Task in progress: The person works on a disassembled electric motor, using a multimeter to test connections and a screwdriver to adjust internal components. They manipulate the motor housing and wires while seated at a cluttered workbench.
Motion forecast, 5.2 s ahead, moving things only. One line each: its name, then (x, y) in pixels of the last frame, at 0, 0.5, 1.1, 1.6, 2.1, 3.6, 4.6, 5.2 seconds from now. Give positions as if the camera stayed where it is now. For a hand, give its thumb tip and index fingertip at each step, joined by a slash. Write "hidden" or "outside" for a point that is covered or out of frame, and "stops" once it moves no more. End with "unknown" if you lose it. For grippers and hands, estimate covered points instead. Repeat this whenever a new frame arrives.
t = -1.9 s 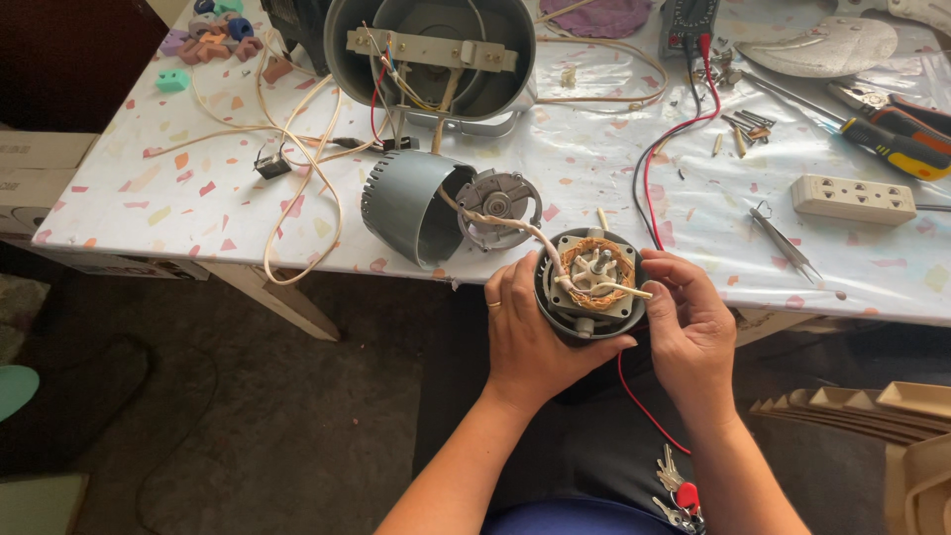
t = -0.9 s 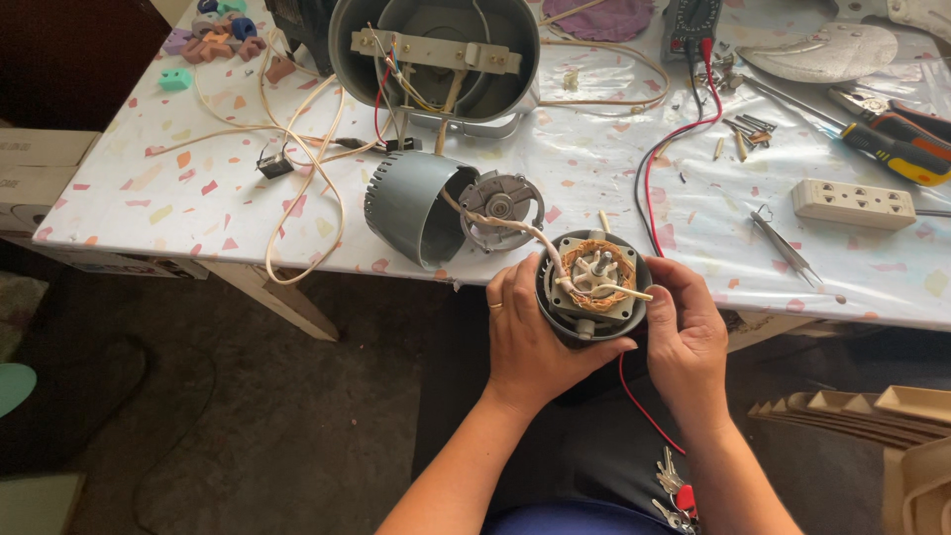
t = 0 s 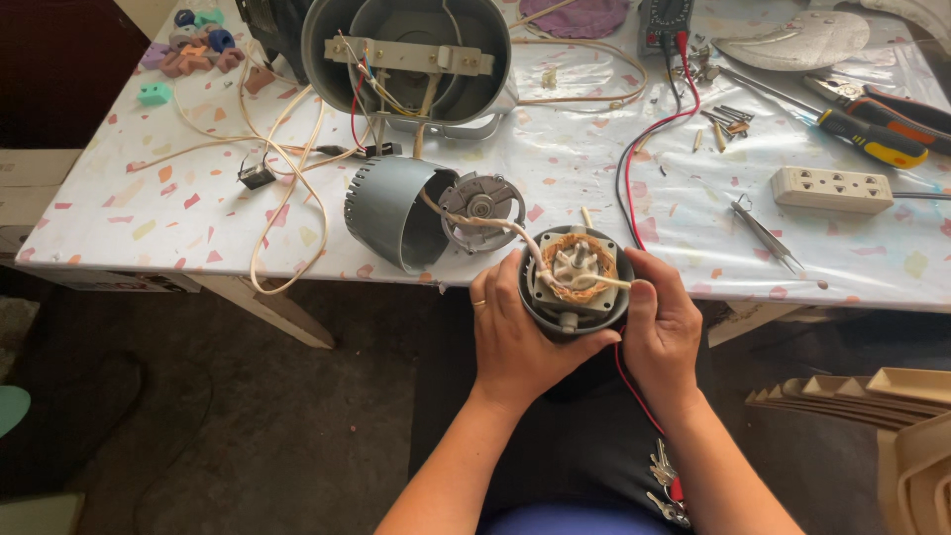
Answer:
fan motor with copper coils in gray housing: (576, 281) (574, 268) (578, 249) (585, 237) (588, 224) stops
left hand: (628, 337)/(523, 249) (628, 322)/(523, 238) (625, 293)/(527, 228) (611, 291)/(528, 222) (612, 271)/(531, 215) (591, 264)/(526, 198) stops
right hand: (642, 281)/(631, 247) (640, 275)/(631, 233) (618, 285)/(661, 222) (634, 265)/(646, 223) (649, 249)/(652, 231) (618, 167)/(620, 169) (637, 186)/(628, 194) (641, 187)/(634, 186)

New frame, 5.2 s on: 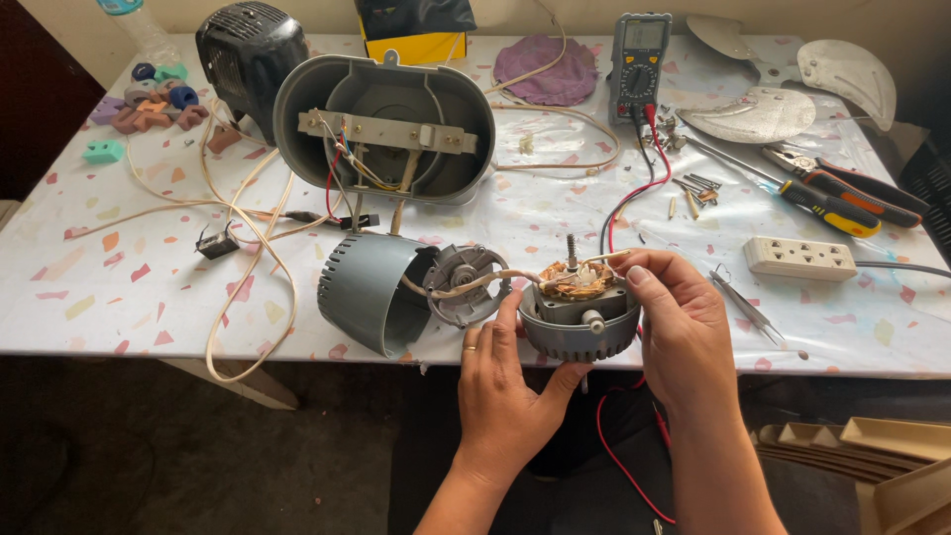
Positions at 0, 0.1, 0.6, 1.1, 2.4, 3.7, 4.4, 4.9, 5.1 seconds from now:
right hand: (631, 274)/(625, 272) (636, 269)/(625, 262) (626, 271)/(620, 265) (630, 272)/(621, 267) (637, 275)/(628, 273) (622, 263)/(612, 260) stops

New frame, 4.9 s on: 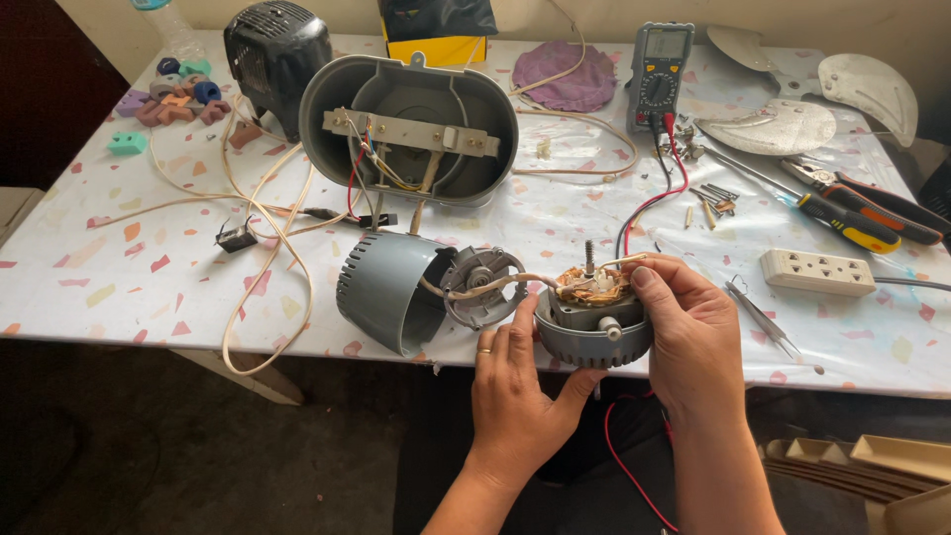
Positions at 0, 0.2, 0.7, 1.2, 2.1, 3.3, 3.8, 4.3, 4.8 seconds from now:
fan motor with copper coils in gray housing: (593, 317) (595, 316) (601, 317) (602, 318) (600, 339) (589, 362) (595, 351) stops
left hand: (604, 370)/(531, 293) (607, 369)/(533, 292) (612, 370)/(539, 293) (612, 370)/(539, 294) (595, 392)/(537, 309) (592, 432)/(530, 320) (598, 413)/(531, 316) stops
right hand: (637, 269)/(627, 266) (643, 271)/(630, 270) (661, 284)/(643, 283) (672, 298)/(650, 296) (665, 334)/(649, 328) (644, 389)/(634, 378) (638, 382)/(641, 356) (635, 382)/(636, 361) (636, 386)/(634, 369)

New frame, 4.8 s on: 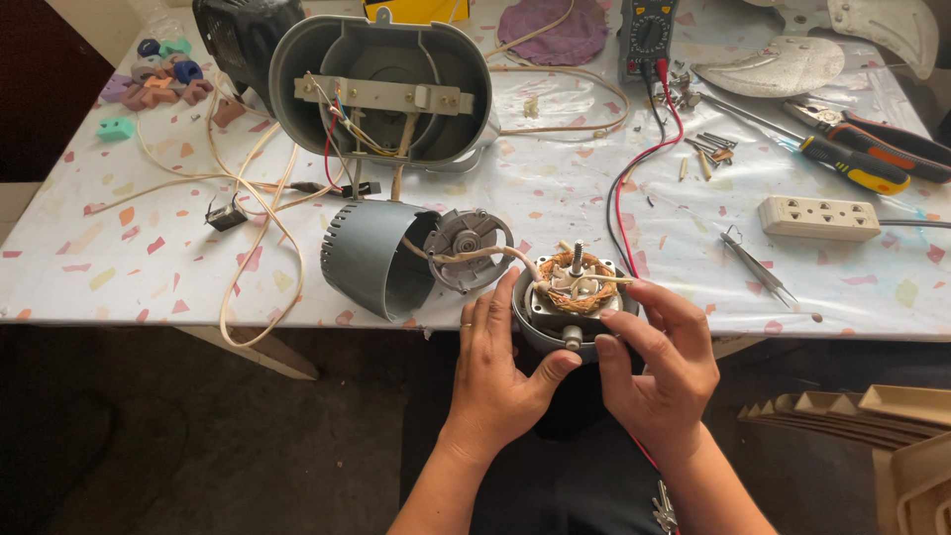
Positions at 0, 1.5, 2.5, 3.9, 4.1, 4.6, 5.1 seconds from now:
fan motor with copper coils in gray housing: (575, 303) (584, 297) (556, 305) (578, 301) stops
metal tweezers: (759, 269) (689, 320) (625, 337) (631, 348) (631, 347) (640, 345) (643, 344)
left hand: (575, 361)/(512, 270) (582, 353)/(584, 324) (560, 359)/(534, 335) (605, 357)/(556, 346) stops
right hand: (609, 333)/(607, 317) (698, 331)/(706, 299) (614, 321)/(604, 307) (632, 329)/(625, 309) (635, 327)/(628, 309) (644, 324)/(632, 313) (645, 321)/(633, 308)

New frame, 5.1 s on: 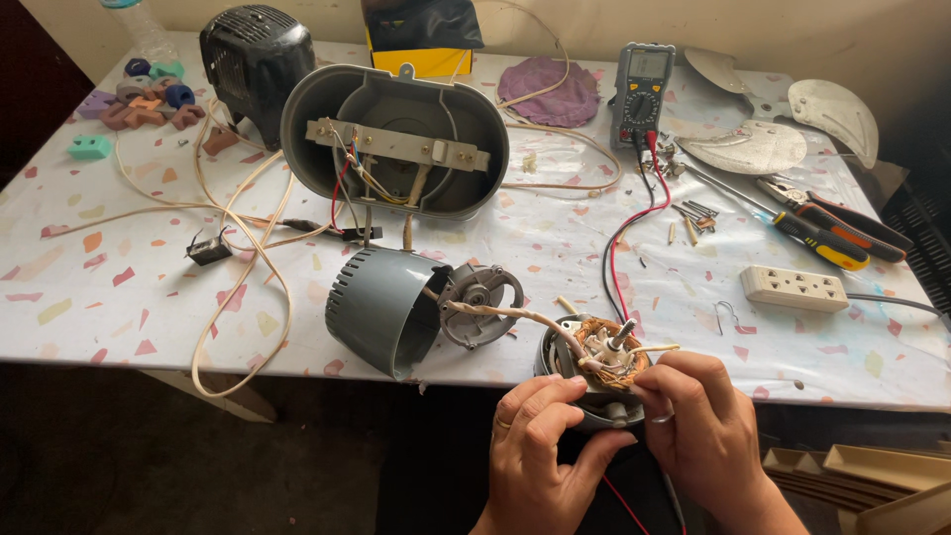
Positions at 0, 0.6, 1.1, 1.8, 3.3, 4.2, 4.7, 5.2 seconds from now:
fan motor with copper coils in gray housing: (597, 369) (598, 369) (600, 370) (606, 370) (619, 377) (614, 386) stops
metal tweezers: (658, 416) (662, 416) (668, 422) (684, 425) (670, 414) (662, 435) (655, 448) (655, 448)
left hand: (630, 432)/(581, 417) (630, 431)/(580, 419) (632, 431)/(581, 420) (636, 432)/(586, 420) (640, 435)/(620, 376) (613, 434)/(602, 361) (616, 436)/(609, 379) (613, 410)/(603, 389)
right hand: (656, 390)/(645, 377) (654, 384)/(647, 375) (657, 392)/(655, 381) (666, 394)/(666, 385) (655, 394)/(652, 381) (652, 405)/(644, 396) (649, 412)/(638, 406) (649, 415)/(638, 407)

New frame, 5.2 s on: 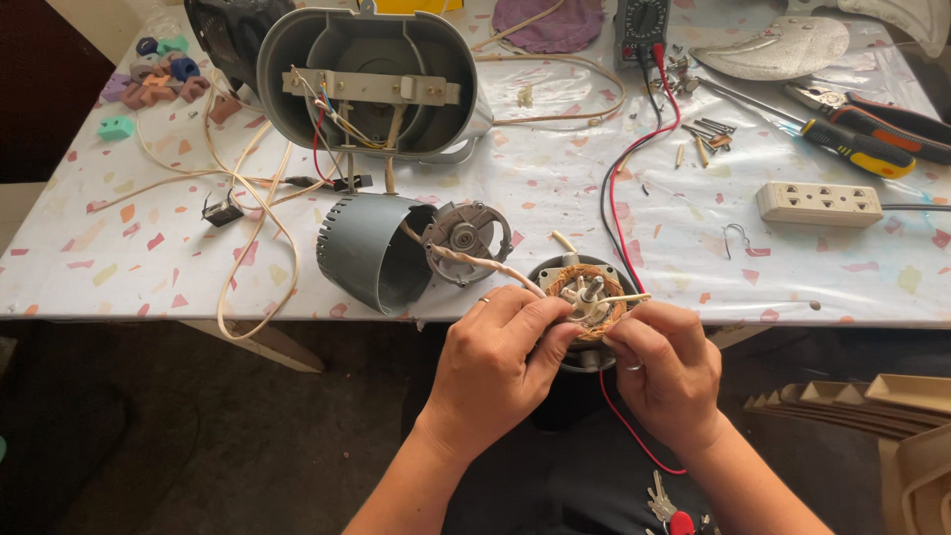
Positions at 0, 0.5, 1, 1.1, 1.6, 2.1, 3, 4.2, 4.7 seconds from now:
fan motor with copper coils in gray housing: (581, 309) (580, 310) (580, 311) (579, 311) (579, 305) (585, 303) (549, 192) (562, 142) (565, 140)
metal tweezers: (632, 366) (631, 366) (633, 365) (633, 365) (644, 357) (648, 354) hidden hidden hidden
left hand: (575, 326)/(567, 307) (568, 316)/(566, 313) (578, 333)/(567, 306) (581, 365)/(560, 292) (566, 360)/(582, 252) (570, 361)/(630, 219) (584, 254)/(522, 111) (611, 174)/(512, 84) (614, 175)/(518, 84)
right hand: (626, 335)/(615, 327) (625, 335)/(611, 329) (632, 332)/(614, 328) (632, 332)/(612, 329) (633, 327)/(619, 323) (637, 327)/(617, 324) (604, 167)/(587, 178) (602, 107)/(596, 118) (604, 106)/(596, 117)

